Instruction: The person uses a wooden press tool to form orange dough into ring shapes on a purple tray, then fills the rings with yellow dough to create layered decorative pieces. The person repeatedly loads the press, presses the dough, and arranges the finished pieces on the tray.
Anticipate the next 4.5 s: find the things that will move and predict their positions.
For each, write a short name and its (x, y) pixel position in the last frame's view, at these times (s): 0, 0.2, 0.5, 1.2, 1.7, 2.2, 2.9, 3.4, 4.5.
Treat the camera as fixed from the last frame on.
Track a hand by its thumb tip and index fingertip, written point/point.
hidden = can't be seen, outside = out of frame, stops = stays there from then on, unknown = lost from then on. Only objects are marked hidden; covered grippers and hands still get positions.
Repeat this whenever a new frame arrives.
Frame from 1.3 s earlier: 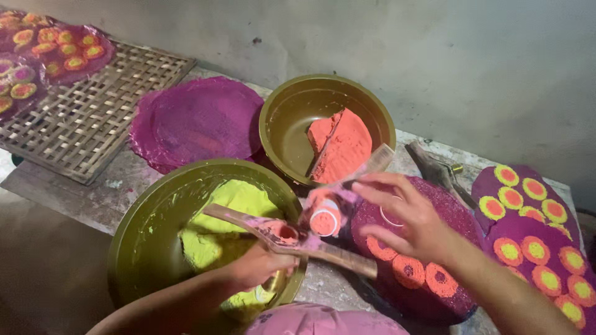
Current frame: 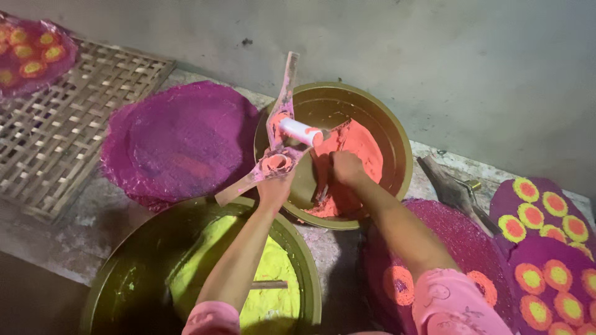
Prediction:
wooden dough press with white plunger: (280, 149) (280, 150) (283, 152) (285, 150) (305, 188) (291, 207) (292, 190) (315, 230) (291, 199)
thin wooden spatula stick: (325, 189) (337, 152) (335, 161) (357, 187) (380, 214) (336, 251) (337, 244) hidden (320, 226)
lump of orange dough: hidden hidden (330, 198) (323, 206) (330, 206) (292, 224) (307, 206) (324, 243) (297, 216)
left hand: (298, 157)/(287, 145) (297, 158)/(287, 146) (300, 162)/(288, 152) (302, 156)/(287, 142) (318, 205)/(316, 184) (303, 229)/(304, 218) (308, 203)/(288, 167) (328, 252)/(320, 206) (308, 213)/(300, 189)
right hand: (322, 159)/(324, 155) (332, 161)/(339, 136) (355, 165)/(346, 162) (341, 221)/(339, 212) (386, 209)/(378, 204) (380, 265)/(368, 245) (347, 256)/(341, 233) (357, 267)/(352, 258) (348, 251)/(335, 222)

